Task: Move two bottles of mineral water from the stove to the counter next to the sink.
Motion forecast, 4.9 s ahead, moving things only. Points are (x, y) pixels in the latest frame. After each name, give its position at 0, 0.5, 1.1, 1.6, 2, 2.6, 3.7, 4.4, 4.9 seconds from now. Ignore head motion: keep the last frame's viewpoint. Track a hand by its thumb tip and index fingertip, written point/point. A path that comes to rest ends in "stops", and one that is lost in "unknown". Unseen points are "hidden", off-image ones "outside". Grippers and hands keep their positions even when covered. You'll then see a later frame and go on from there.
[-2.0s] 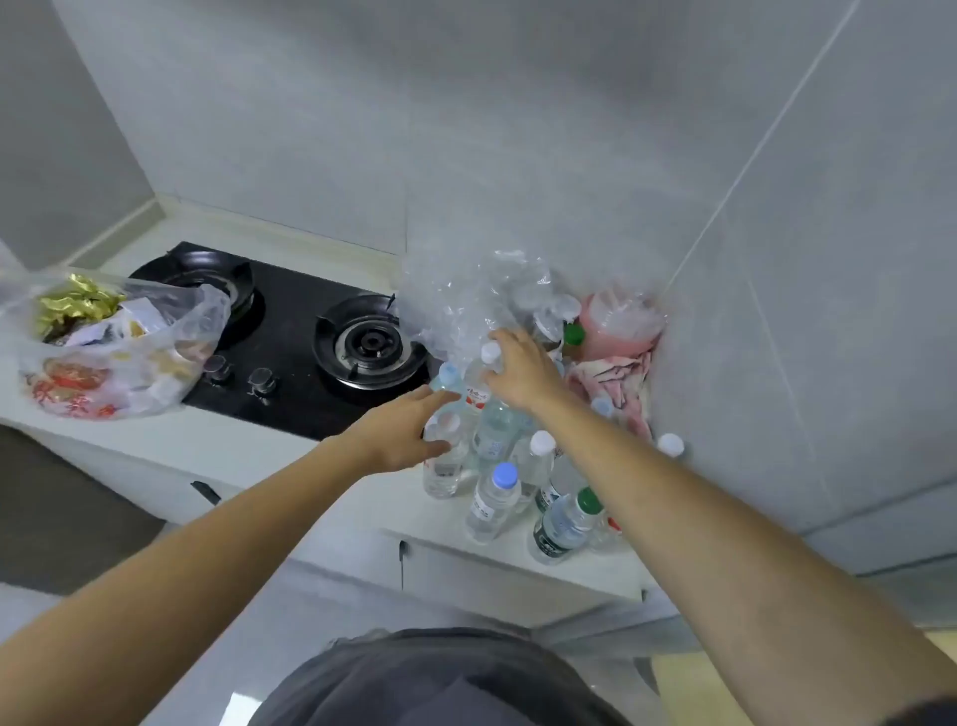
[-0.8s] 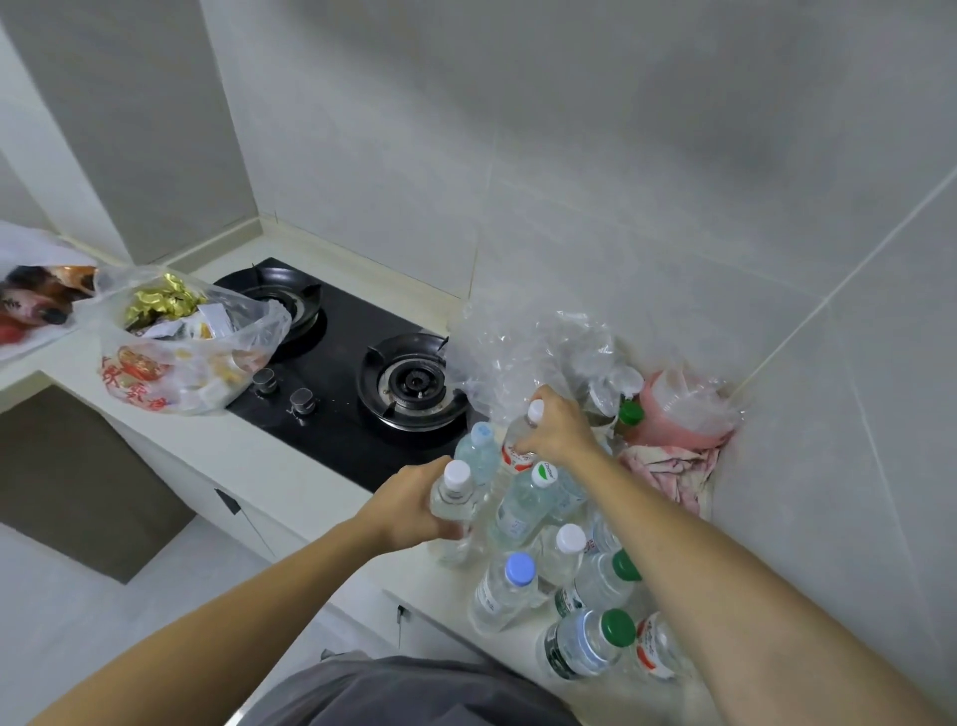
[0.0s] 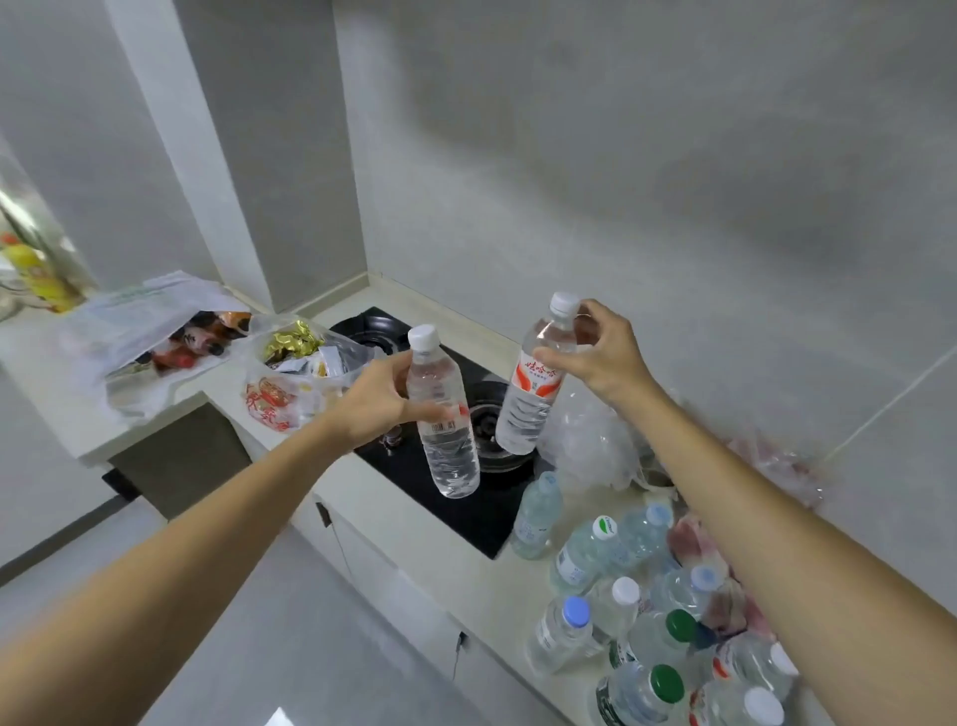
white-capped water bottle with red label: (443, 416) (173, 394) outside outside outside hidden hidden outside outside
white-capped water bottle with red label: (535, 377) (250, 366) outside outside outside hidden outside outside outside
left hand: (449, 415)/(448, 377) (189, 385)/(185, 342) outside outside outside unknown
right hand: (536, 354)/(555, 321) (252, 336)/(265, 292) outside outside outside unknown

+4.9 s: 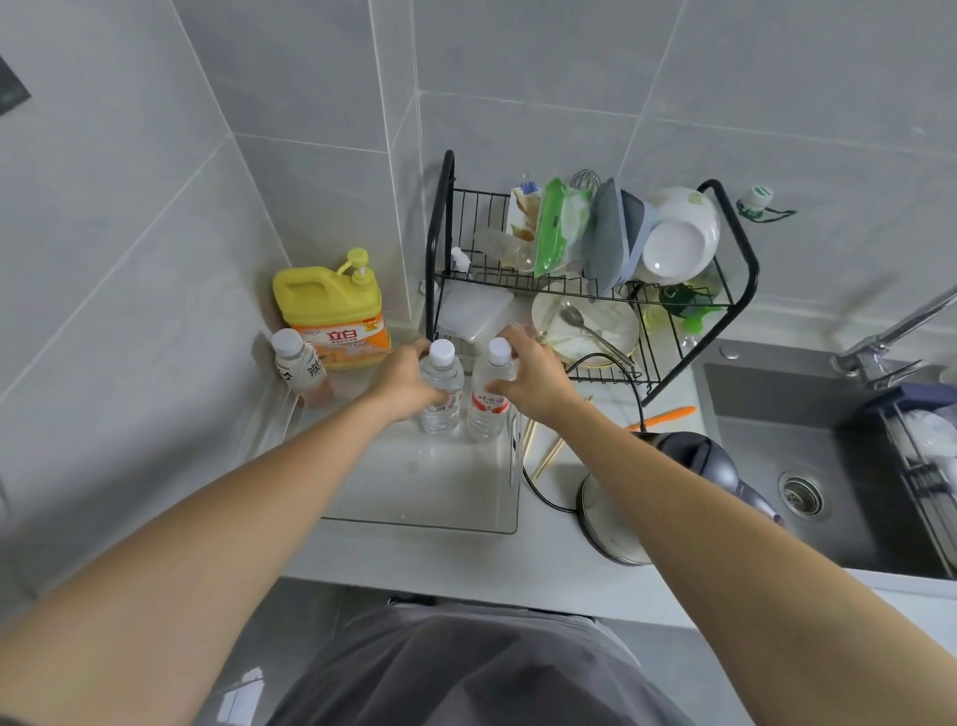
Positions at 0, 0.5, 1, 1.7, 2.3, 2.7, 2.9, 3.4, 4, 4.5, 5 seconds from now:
white-capped water bottle with red label: (440, 389) (438, 391) (448, 399) (450, 390) (459, 394) (459, 394) (459, 394) hidden hidden hidden hidden
left hand: (448, 405)/(438, 358) (436, 377)/(449, 351) (453, 373)/(445, 359) (447, 376)/(453, 357) (483, 310)/(474, 287) (637, 321)/(628, 231) (823, 408)/(826, 298) outside unknown
right hand: (490, 391)/(497, 356) (487, 386)/(487, 343) (493, 374)/(498, 347) (491, 374)/(498, 344) (509, 330)/(531, 305) (662, 333)/(712, 276) (856, 425)/(923, 356) outside unknown

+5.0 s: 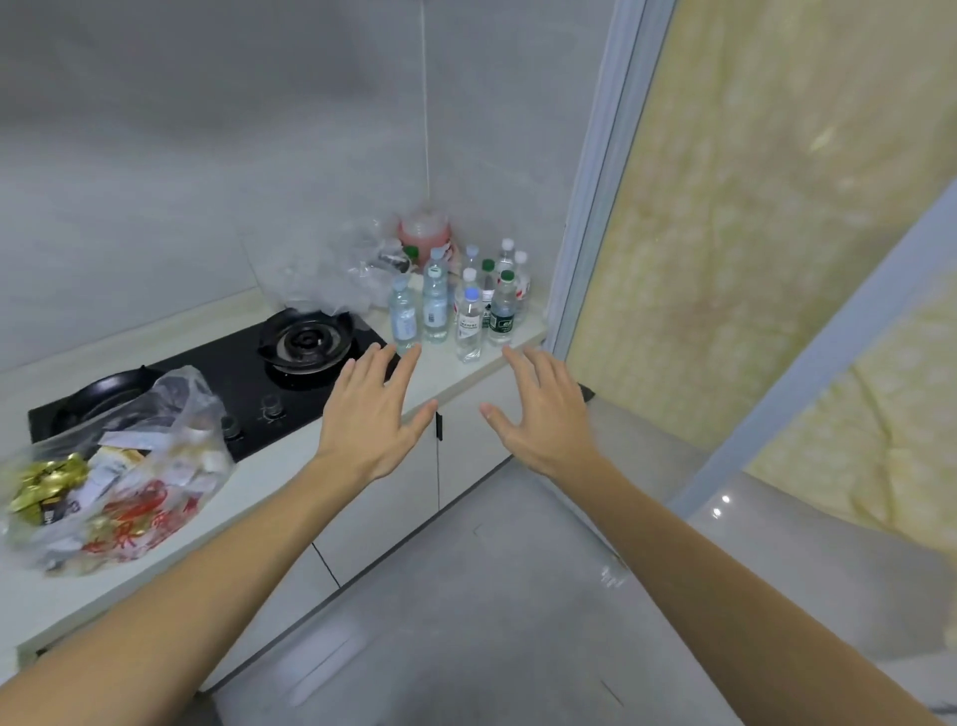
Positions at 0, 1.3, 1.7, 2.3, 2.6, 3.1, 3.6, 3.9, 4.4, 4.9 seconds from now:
white-capped water bottle with red label: (467, 289) (467, 289) (476, 293) (472, 250) (465, 203) (418, 202) (326, 319) (156, 638) hidden hidden
white-capped water bottle with red label: (517, 281) (517, 281) (515, 278) (519, 239) (506, 188) (461, 185) (359, 288) (206, 488) outside hidden
left hand: (432, 397)/(410, 348) (479, 281)/(468, 273) (474, 282)/(463, 277) (471, 230)/(459, 222) (464, 169)/(447, 169) (412, 156)/(383, 159) (288, 249)/(254, 270) (59, 534)/outside unknown
right hand: (485, 402)/(510, 351) (522, 263)/(524, 244) (515, 266)/(517, 251) (511, 218)/(515, 215) (499, 160)/(502, 160) (456, 155)/(450, 153) (343, 256)/(337, 246) (165, 445)/(159, 433) unknown

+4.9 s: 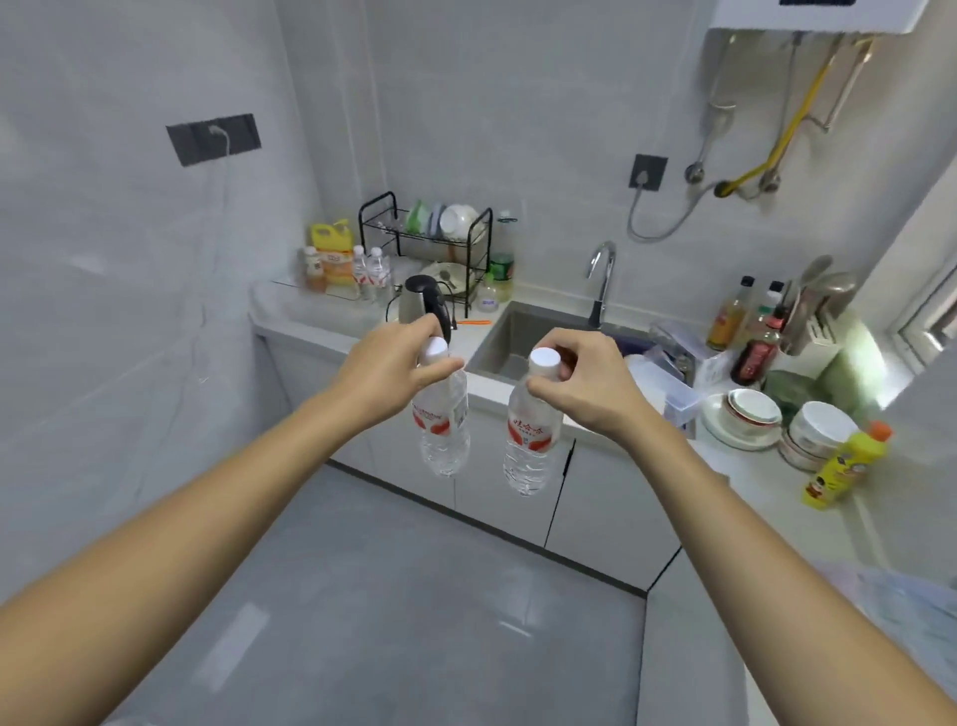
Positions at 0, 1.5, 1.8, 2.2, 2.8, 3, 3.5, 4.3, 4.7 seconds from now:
white-capped water bottle with red label: (440, 410) (295, 210) (302, 222) (310, 235) (319, 245) stops
white-capped water bottle with red label: (534, 424) (322, 213) (321, 218) (320, 228) (332, 245) stops
left hand: (463, 359)/(431, 354) (310, 206)/(297, 198) (316, 217)/(308, 214) (327, 232)/(325, 235) (332, 246)/(331, 244) (330, 249)/(330, 244) (334, 244)/(323, 242) (326, 252)/(332, 246) (332, 246)/(332, 243)
right hand: (534, 380)/(533, 371) (325, 207)/(326, 203) (327, 219)/(330, 211) (331, 235)/(333, 226) (342, 249)/(345, 245) stops

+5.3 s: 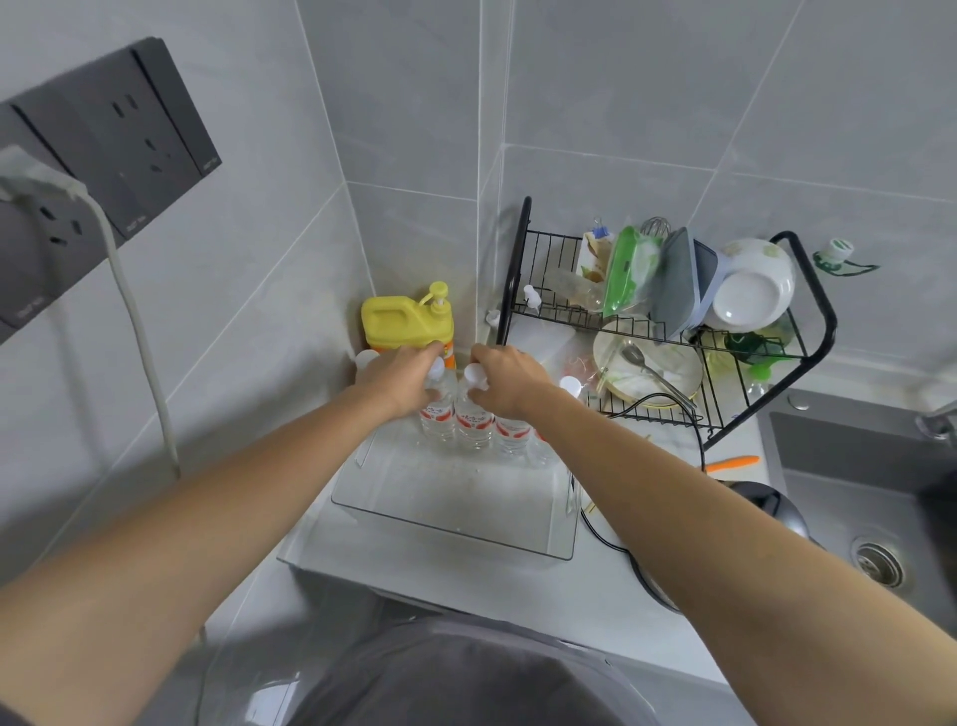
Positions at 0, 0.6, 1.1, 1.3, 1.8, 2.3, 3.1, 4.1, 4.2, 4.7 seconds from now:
left hand: (437, 392)/(434, 361) (547, 337)/(535, 283) (814, 373)/(814, 296) outside outside unknown
right hand: (473, 391)/(476, 364) (581, 365)/(598, 316) (827, 397)/(878, 338) outside unknown

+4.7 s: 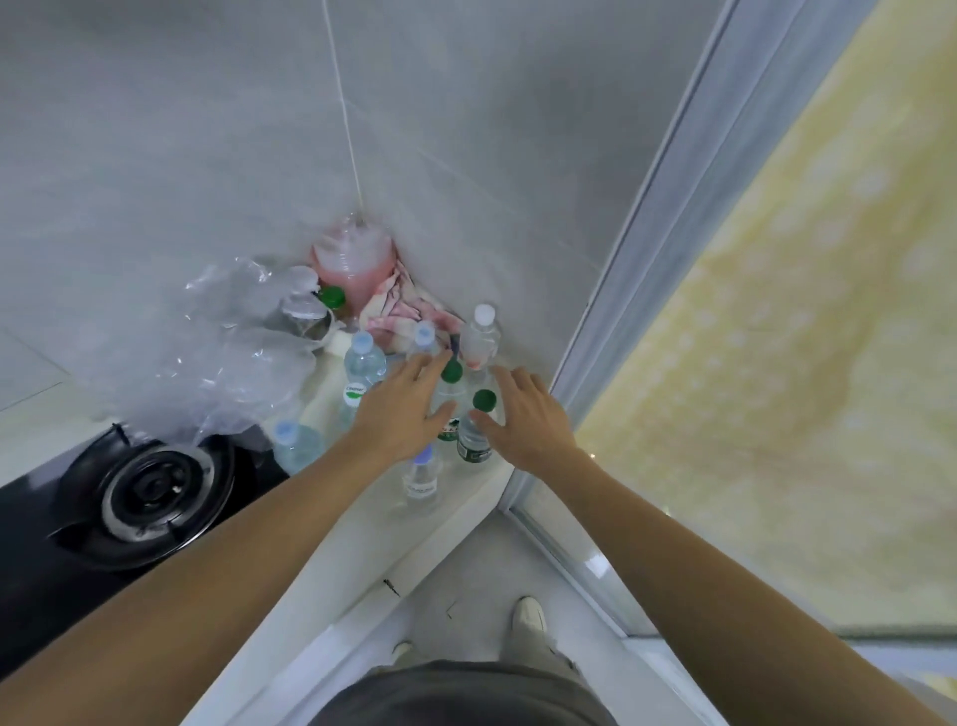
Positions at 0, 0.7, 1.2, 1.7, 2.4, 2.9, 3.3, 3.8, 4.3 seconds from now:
green-capped water bottle with white and green label: (449, 398) (454, 389) (417, 337) (128, 558) hidden hidden hidden hidden hidden
green-capped water bottle with dark green label: (477, 428) (490, 405) (485, 313) (254, 416) hidden hidden hidden hidden hidden
left hand: (451, 403)/(445, 355) (463, 367)/(450, 365) (420, 282)/(391, 287) (4, 497)/outside unknown
right hand: (473, 409)/(492, 370) (485, 380)/(498, 371) (481, 270)/(491, 263) (176, 385)/(209, 367) unknown

